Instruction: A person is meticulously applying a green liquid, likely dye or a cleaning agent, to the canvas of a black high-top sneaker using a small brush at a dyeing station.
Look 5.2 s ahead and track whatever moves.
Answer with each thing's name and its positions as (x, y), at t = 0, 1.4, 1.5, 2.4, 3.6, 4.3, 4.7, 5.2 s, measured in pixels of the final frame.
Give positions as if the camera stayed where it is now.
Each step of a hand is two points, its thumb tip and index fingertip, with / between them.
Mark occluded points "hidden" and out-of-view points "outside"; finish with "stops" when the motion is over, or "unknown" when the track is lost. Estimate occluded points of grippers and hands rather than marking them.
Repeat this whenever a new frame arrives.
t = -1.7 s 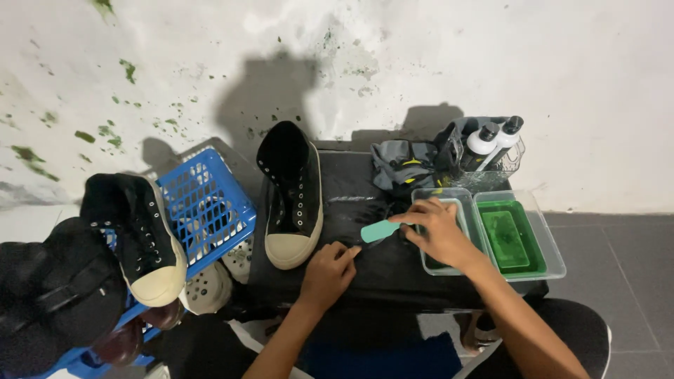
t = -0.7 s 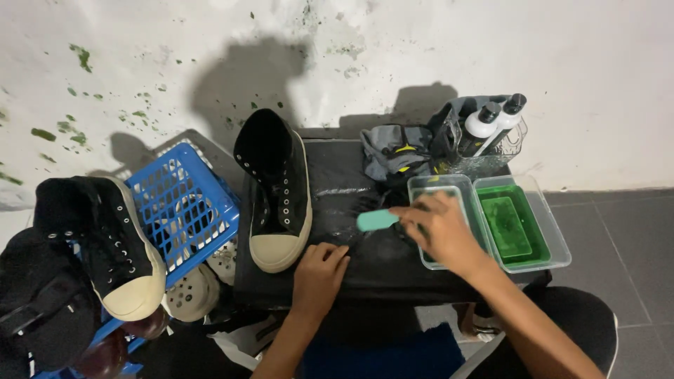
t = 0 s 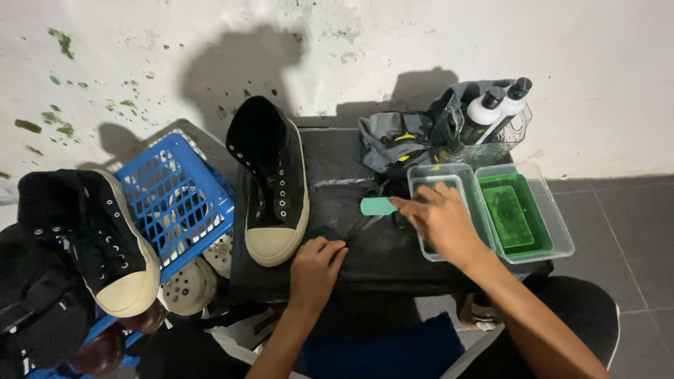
mint green scrub brush: (388, 206) (381, 220) (386, 211) (374, 228) (382, 220) (366, 238) (376, 228) (382, 218)
black shoelace: (366, 221) (377, 200) (376, 196) (378, 205) (381, 198) (378, 203) stops
left hand: (346, 251)/(342, 248) (349, 244)/(341, 245) (350, 243)/(343, 245) (356, 247)/(341, 251) (340, 256)/(352, 241) stops
right hand: (403, 214)/(398, 217) (395, 224)/(384, 212) (402, 215)/(393, 204) (390, 227)/(380, 227) (405, 232)/(388, 211) (389, 260)/(371, 236) (387, 242)/(395, 243) (395, 232)/(400, 231)

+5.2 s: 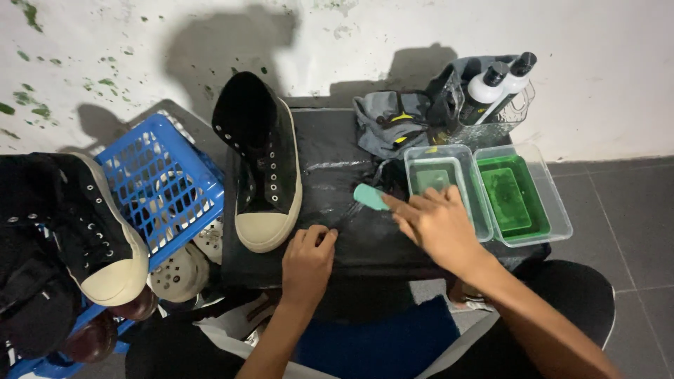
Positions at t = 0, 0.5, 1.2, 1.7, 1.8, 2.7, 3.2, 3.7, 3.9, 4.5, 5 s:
mint green scrub brush: (379, 201) (372, 209) (372, 209) (375, 194) (367, 202) (340, 232) (343, 221) (363, 189) (349, 227) (334, 251) (346, 226)
black shoelace: (371, 183) (371, 187) (369, 187) (364, 214) (364, 214) (368, 202) (370, 197) (363, 214) (368, 196) (367, 206) (362, 203)
left hand: (330, 240)/(333, 235) (324, 243)/(330, 235) (328, 242)/(335, 234) (334, 249)/(329, 218) (337, 252)/(327, 217) (350, 265)/(336, 232) (358, 275)/(346, 239) (358, 271)/(352, 249) (355, 269)/(351, 249) (358, 274)/(354, 275) (338, 279)/(330, 262)
right hand: (392, 216)/(398, 215) (389, 218)/(382, 211) (388, 220)/(375, 209) (385, 219)/(384, 193) (377, 222)/(373, 198) (355, 228)/(360, 233) (359, 222)/(359, 225) (380, 206)/(373, 194) (376, 236)/(353, 206) (347, 251)/(347, 247) (358, 234)/(349, 214)

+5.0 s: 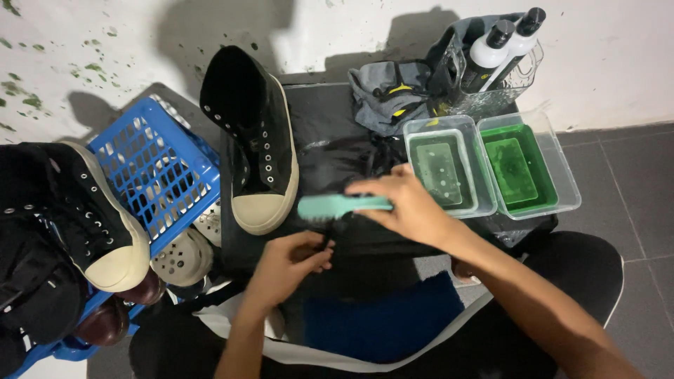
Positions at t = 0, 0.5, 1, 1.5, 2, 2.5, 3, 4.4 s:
mint green scrub brush: (342, 205) (351, 183) (351, 161) (361, 137) (364, 139) (368, 136) (357, 178) (356, 174)
black shoelace: (358, 181) (345, 205) (345, 190) (345, 183) (344, 184) (346, 182) (338, 203) (346, 193)
left hand: (337, 260)/(329, 243) (286, 253)/(288, 242) (267, 264)/(270, 251) (247, 275)/(253, 258) (246, 277)/(252, 259) (264, 277)/(265, 258) (303, 266)/(306, 242) (341, 271)/(349, 276)
right hand: (355, 213)/(345, 193) (373, 189)/(355, 167) (377, 163)/(376, 155) (393, 141)/(389, 135) (387, 168)/(406, 150) (402, 137)/(393, 135) (384, 184)/(381, 169) (365, 193)/(361, 163)

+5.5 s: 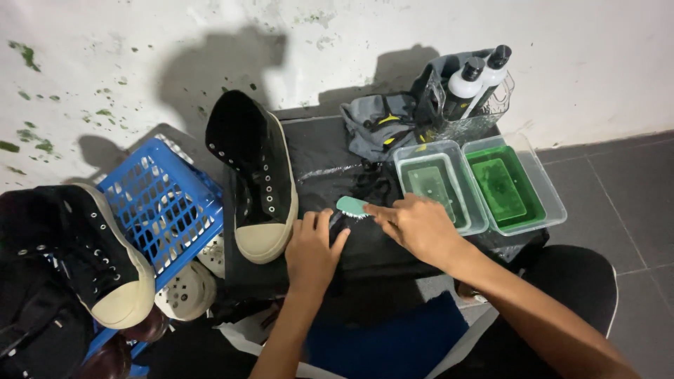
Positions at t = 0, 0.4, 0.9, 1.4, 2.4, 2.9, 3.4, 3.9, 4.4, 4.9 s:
mint green scrub brush: (362, 210) (362, 204) (370, 191) (366, 200) (371, 194) (375, 185) (378, 184) (369, 192) (383, 181) (446, 175)
black shoelace: (348, 219) (359, 187) (354, 197) (363, 185) (359, 188) (355, 205) (351, 203) (363, 184) (351, 199) (365, 186)
left hand: (347, 230)/(327, 215) (337, 216)/(330, 213) (340, 215)/(331, 212) (340, 216)/(335, 222) (335, 219)/(327, 226) stops
right hand: (376, 220)/(378, 217) (378, 211)/(371, 206) (386, 202)/(389, 204) (382, 206)/(382, 210) (386, 191)/(379, 188) (392, 187)/(382, 182) (392, 185)/(385, 181) (383, 190)/(375, 188) (401, 182)/(390, 176) (466, 176)/(456, 170)

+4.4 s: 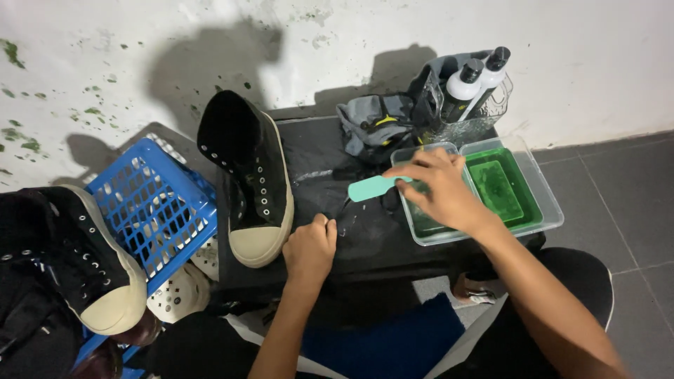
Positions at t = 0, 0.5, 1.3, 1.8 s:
mint green scrub brush: (380, 185) (444, 179) (384, 183) (380, 187)
black shoelace: (348, 202) (361, 188) (353, 195) (350, 200)
right hand: (399, 186)/(388, 180) (464, 180)/(454, 174) (396, 189)/(388, 181) (391, 196)/(383, 176)

